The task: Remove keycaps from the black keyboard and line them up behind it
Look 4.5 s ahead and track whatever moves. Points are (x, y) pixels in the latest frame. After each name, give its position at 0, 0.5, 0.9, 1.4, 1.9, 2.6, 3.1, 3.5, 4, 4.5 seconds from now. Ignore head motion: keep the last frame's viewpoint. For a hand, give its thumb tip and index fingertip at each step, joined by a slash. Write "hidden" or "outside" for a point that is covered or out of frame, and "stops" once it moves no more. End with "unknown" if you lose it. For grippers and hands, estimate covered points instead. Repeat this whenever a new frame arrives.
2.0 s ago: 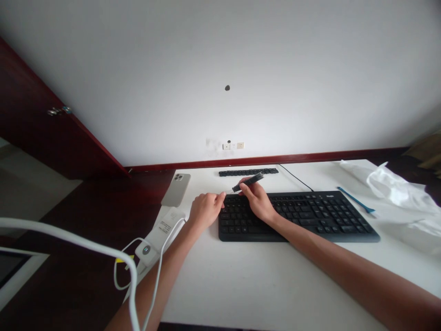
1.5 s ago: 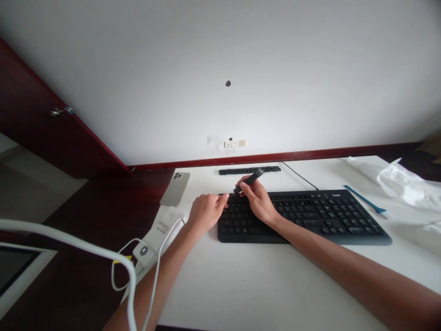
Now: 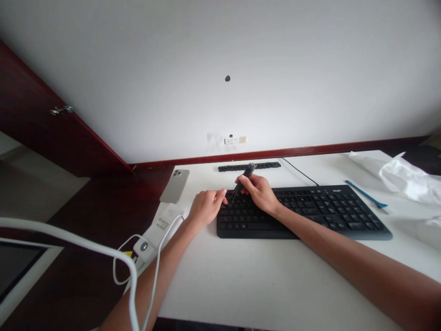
black keycap puller: (244, 178) (243, 179) (243, 181) (242, 193) (238, 190) (232, 184) (235, 176) (240, 175) (251, 169) (263, 165)
black keycap: hidden hidden hidden hidden hidden hidden hidden hidden (217, 200) (223, 179)
left hand: (226, 190)/(226, 206) (225, 190)/(223, 206) (224, 189)/(221, 210) (222, 189)/(222, 201) (223, 193)/(228, 189) (224, 194)/(229, 194) (224, 193)/(229, 196) (223, 189)/(228, 188) (224, 202)/(222, 205) (221, 179)/(222, 181)
right hand: (240, 175)/(237, 184) (237, 180)/(236, 187) (234, 184)/(235, 192) (229, 205)/(226, 203) (226, 205)/(225, 204) (223, 200)/(227, 204) (224, 192)/(229, 199) (227, 187)/(228, 191) (234, 175)/(235, 182) (244, 168)/(241, 174)

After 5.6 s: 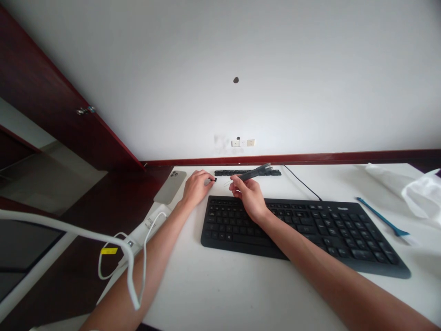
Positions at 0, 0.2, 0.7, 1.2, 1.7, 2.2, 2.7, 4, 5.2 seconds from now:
black keycap puller: (253, 173) (253, 173) (252, 173) (252, 174) (251, 180) (245, 185) (244, 185) (234, 190) (223, 198)
left hand: (213, 181)/(215, 181) (213, 182)/(216, 180) (214, 182)/(218, 179) (213, 181)/(218, 177) (216, 177)/(219, 182) (206, 193)/(215, 206) (214, 200)/(220, 211) (214, 202)/(217, 213) (214, 213)/(212, 215)
right hand: (232, 175)/(231, 181) (231, 175)/(231, 182) (231, 176)/(230, 182) (230, 176)/(230, 182) (229, 182)/(228, 182) (232, 178)/(224, 190) (230, 179)/(224, 191) (221, 194)/(222, 208) (210, 204)/(216, 206)

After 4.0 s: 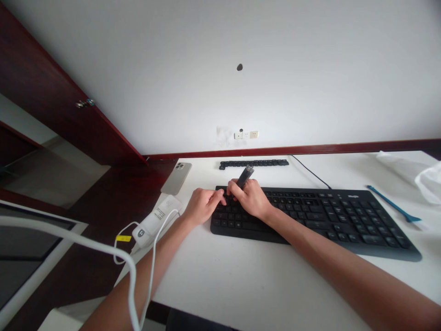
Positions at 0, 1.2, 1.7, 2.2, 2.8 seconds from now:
black keycap puller: (243, 179) (234, 186) (236, 186) (250, 178) (254, 176)
left hand: (223, 191)/(225, 203) (223, 202)/(221, 204) (233, 203)/(239, 194) (234, 206)/(239, 195) outside
right hand: (230, 183)/(231, 197) (220, 192)/(226, 194) (218, 188)/(229, 198) (232, 173)/(246, 186) (242, 166)/(255, 178)

